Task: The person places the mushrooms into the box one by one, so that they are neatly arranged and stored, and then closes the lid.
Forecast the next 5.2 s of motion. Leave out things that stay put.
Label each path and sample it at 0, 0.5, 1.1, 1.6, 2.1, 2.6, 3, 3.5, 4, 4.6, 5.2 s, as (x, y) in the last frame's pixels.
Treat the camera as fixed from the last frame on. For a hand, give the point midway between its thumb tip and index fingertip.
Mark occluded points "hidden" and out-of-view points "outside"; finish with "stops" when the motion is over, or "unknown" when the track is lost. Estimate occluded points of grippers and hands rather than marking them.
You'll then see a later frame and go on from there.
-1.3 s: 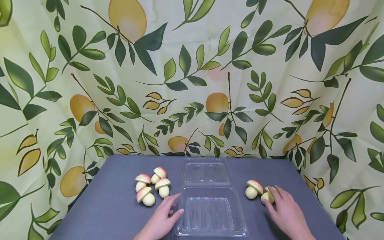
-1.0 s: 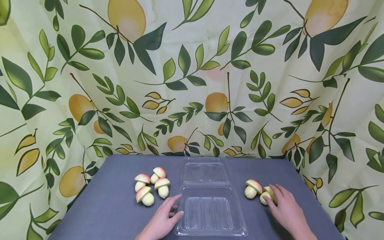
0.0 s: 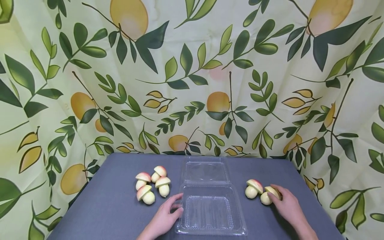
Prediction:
cream mushroom with pink cap: (269, 195) (269, 197) (268, 197) (259, 192) (242, 187) (226, 190) (217, 192) (206, 195) (198, 198) (192, 199) (191, 198)
right hand: (273, 191) (273, 193) (271, 191) (261, 186) (244, 181) (226, 185) (217, 188) (206, 190) (198, 193) (192, 195) (193, 195)

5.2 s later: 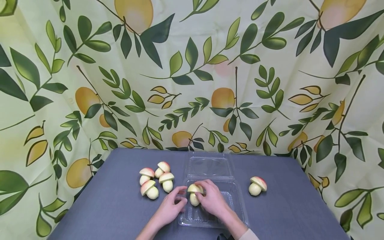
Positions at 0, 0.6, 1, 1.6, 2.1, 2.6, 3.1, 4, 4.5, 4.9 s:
cream mushroom with pink cap: (257, 186) (257, 186) (257, 186) (257, 186) (257, 186) (257, 186) (257, 186) (255, 184) (251, 180) (245, 179)
right hand: (197, 191) (206, 190) (216, 189) (235, 179) (250, 171) (260, 172) (261, 177) (259, 178) (255, 173) (249, 172)

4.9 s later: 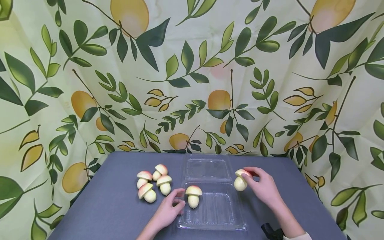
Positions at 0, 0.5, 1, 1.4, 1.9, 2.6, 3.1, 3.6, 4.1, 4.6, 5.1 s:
cream mushroom with pink cap: (242, 180) (231, 182) (221, 187) (215, 191) (211, 195) (207, 196) (207, 196) (213, 201) stops
right hand: (246, 173) (234, 175) (223, 181) (217, 185) (211, 189) (208, 191) (211, 190) (218, 192) (231, 190) (238, 193) (237, 197)

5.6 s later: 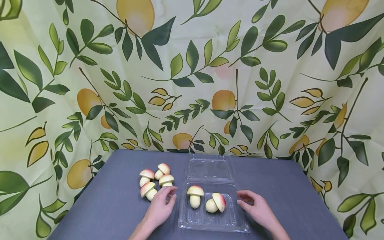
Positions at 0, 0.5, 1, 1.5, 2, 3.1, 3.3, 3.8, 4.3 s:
cream mushroom with pink cap: (149, 191) (149, 191) (149, 191) (151, 192) (151, 193) (170, 192) (175, 193) (187, 196) (202, 200)
left hand: (178, 194) (160, 188) (151, 185) (150, 187) (151, 188) (172, 186) (177, 188) (190, 191) (206, 195)

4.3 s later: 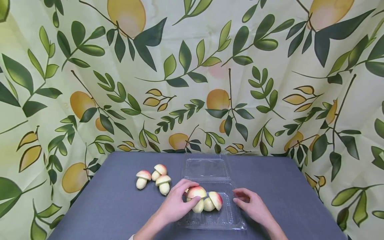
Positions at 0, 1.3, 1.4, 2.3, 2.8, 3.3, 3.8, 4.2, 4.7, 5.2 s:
cream mushroom with pink cap: (197, 199) (225, 208) (224, 208) (225, 206) (225, 205) (224, 199) stops
left hand: (201, 194) (230, 203) (230, 203) (227, 199) (227, 203) (224, 197) (222, 193) (216, 190) (205, 187) (187, 182)

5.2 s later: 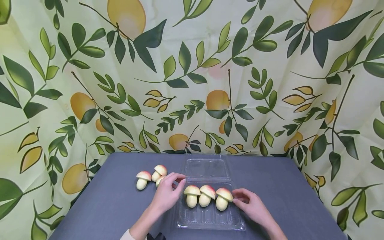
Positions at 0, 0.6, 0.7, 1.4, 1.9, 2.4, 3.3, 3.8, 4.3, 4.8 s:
cream mushroom with pink cap: (160, 182) (160, 182) (160, 182) (164, 185) (165, 188) (167, 191) (177, 193) (187, 199) (193, 208) (194, 211)
left hand: (188, 182) (169, 178) (166, 178) (165, 182) (169, 184) (170, 186) (182, 187) (192, 194) (198, 204) (199, 209)

